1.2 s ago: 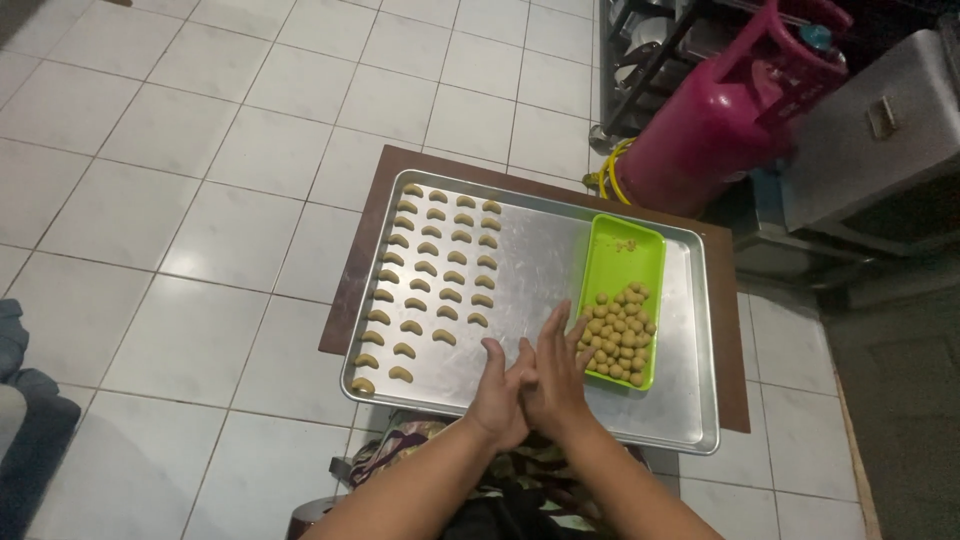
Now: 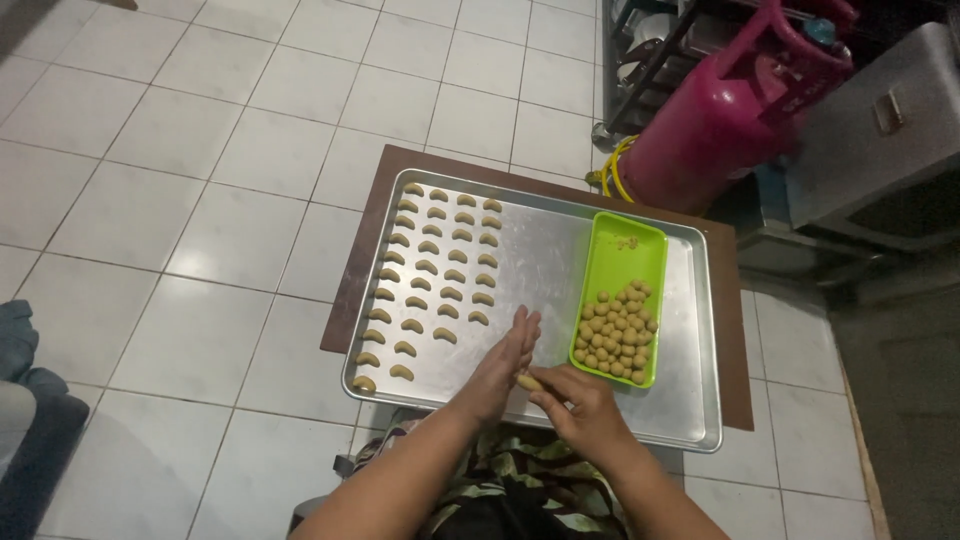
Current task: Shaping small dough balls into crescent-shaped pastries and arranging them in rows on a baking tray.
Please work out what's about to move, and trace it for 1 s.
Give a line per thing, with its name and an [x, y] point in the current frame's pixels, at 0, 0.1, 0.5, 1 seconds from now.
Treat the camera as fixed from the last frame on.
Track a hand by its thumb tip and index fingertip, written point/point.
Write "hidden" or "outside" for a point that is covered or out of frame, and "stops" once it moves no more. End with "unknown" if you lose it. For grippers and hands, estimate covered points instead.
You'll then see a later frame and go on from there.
small tan dough piece: [530, 382] [533, 379] [522, 369] [483, 346]
left hand: [515, 328]/[532, 308] [525, 340]/[541, 314] [500, 342]/[516, 316] [413, 305]/[416, 298]
right hand: [536, 400]/[528, 373] [533, 391]/[530, 374] [526, 380]/[520, 357] [487, 354]/[491, 341]

